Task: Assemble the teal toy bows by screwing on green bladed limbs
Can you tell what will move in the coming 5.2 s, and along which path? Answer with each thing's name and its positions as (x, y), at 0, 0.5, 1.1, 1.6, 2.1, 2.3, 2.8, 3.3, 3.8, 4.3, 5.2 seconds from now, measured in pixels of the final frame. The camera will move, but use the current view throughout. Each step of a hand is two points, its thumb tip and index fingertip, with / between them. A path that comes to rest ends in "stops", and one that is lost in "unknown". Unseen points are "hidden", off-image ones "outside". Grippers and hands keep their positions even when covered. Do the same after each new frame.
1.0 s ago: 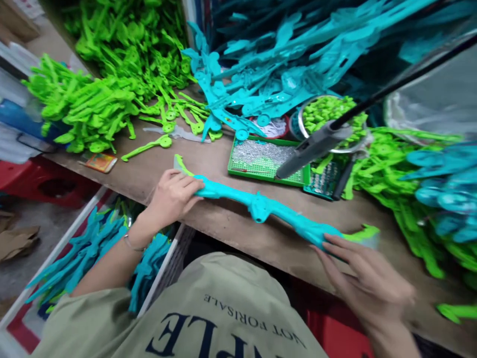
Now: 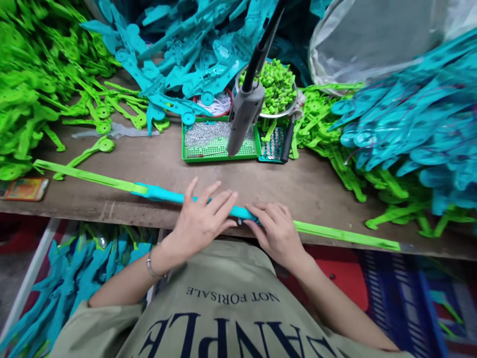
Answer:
teal toy bow with green bladed limbs: (216, 207) (216, 201) (211, 215) (216, 235) (215, 247) (217, 255) (217, 261) (216, 260) (217, 259) (240, 265) (249, 272)
small hammer with cloth-wrapped head: (291, 127) (291, 127) (291, 121) (330, 106) (353, 222) (335, 262) (365, 289) (342, 273) (339, 237) (298, 216) (194, 214)
left hand: (232, 218)/(234, 198) (229, 212)/(229, 186) (205, 234)/(210, 189) (195, 236)/(219, 219) (190, 251)/(219, 235) (191, 257)/(223, 242) (190, 263)/(224, 248) (191, 262)/(222, 246) (191, 259)/(221, 243) (231, 254)/(255, 251) (245, 261)/(263, 265)
right hand: (249, 219)/(243, 207) (249, 211)/(243, 205) (279, 138)/(290, 123) (319, 110)/(322, 108) (348, 236)/(345, 227) (335, 275)/(328, 255) (355, 300)/(357, 278) (342, 289)/(340, 266) (337, 252)/(337, 234) (293, 234)/(286, 213) (205, 221)/(194, 211)

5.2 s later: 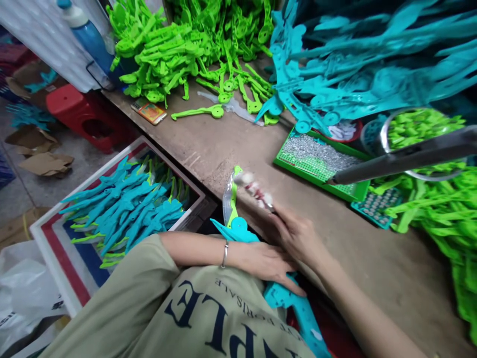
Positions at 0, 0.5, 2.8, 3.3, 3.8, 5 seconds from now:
teal toy bow with green bladed limbs: (282, 288) (280, 285) (129, 230) hidden hidden hidden
small hammer with cloth-wrapped head: (267, 203) (277, 190) hidden (473, 176) stops
left hand: (286, 276)/(300, 294) (282, 274)/(307, 289) (125, 222)/(117, 218) (166, 173)/(159, 154) (272, 201)/(298, 191) outside
right hand: (273, 215)/(265, 200) (284, 200)/(277, 192) unknown

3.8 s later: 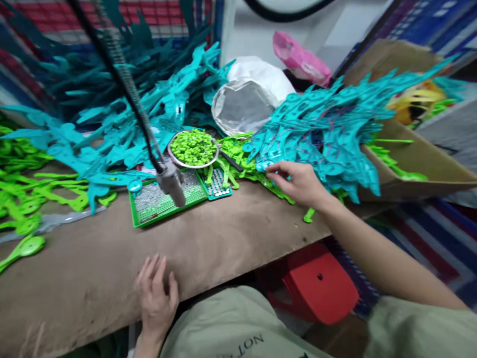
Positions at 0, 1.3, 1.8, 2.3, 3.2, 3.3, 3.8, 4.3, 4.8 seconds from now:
teal bow half-shell with wires: hidden (290, 123) (300, 118) (308, 103) (317, 86) (318, 76) (258, 153) (199, 241) (200, 237)
left hand: (170, 272)/(165, 259) (232, 202)/(230, 182) (290, 148)/(283, 154) (293, 141)/(289, 142) (295, 135)/(295, 133) (298, 127)/(300, 125) (224, 212)/(223, 210) (156, 277)/(162, 262) (167, 277)/(164, 250)
right hand: (268, 175)/(263, 175) (307, 119)/(324, 97) (316, 129)/(331, 100) (357, 108)/(353, 93) unknown

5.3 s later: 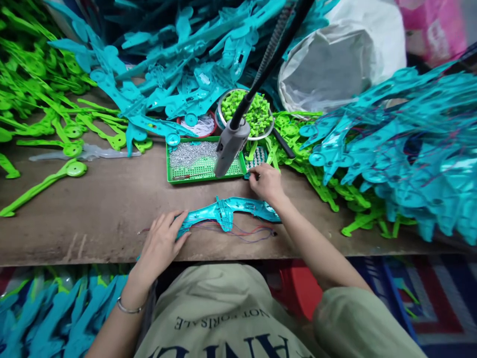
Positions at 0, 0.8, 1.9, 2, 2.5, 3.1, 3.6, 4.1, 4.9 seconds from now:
left hand: (186, 230)/(189, 212) (181, 236)/(184, 219) (179, 241)/(181, 223) (178, 241)/(181, 222) (180, 242)/(181, 223) (181, 243)/(182, 225) (182, 244)/(183, 226) (182, 244)/(182, 227) (179, 235)/(181, 218)
right hand: (252, 174)/(248, 173) (250, 201)/(249, 202) (260, 173)/(253, 169) (257, 171)/(251, 168) (260, 197)/(253, 196) (251, 202)/(246, 201) (249, 203)/(242, 204) (249, 204)/(243, 202) (243, 210)/(238, 202)

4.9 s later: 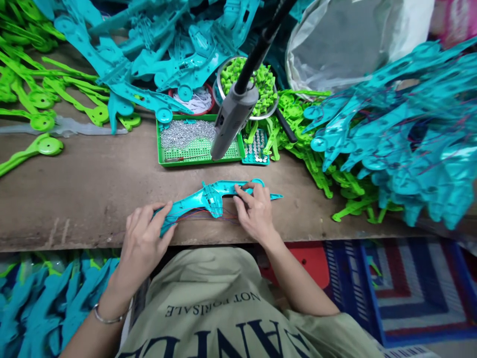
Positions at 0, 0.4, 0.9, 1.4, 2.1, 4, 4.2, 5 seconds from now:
teal bow half-shell with wires: (212, 196) (209, 191) (210, 194) (210, 194) (210, 194) (210, 194) (210, 194) (203, 203)
left hand: (170, 221)/(173, 204) (171, 210)/(173, 194) (217, 229)/(218, 226) (244, 223)/(240, 228) (243, 224)/(239, 229) (238, 235)/(237, 233) (176, 229)/(178, 228) (149, 226)/(133, 208)
right hand: (238, 196)/(233, 187) (274, 200)/(265, 197) (256, 222)/(259, 218) (247, 225)/(255, 220) stops

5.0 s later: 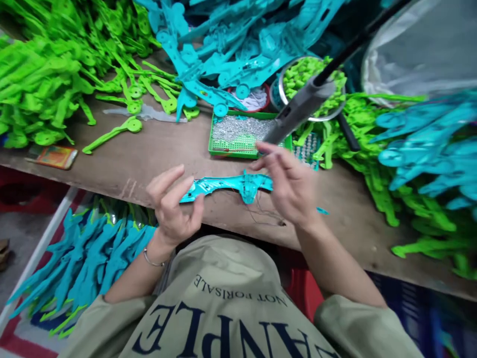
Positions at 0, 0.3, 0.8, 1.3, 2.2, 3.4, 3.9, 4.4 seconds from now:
left hand: (199, 192)/(193, 173) (194, 183)/(196, 180) (172, 166)/(169, 164) (181, 186)/(183, 185) (304, 298)/(339, 313) (242, 193)/(237, 200) (236, 193)/(244, 170) (233, 194)/(235, 180)
right hand: (264, 162)/(250, 150) (451, 203)/(423, 189) (454, 219)/(426, 211) (404, 211)/(385, 204) (270, 204)/(261, 211) (266, 190)/(258, 192) (276, 181)/(274, 184) (267, 186)/(264, 191)

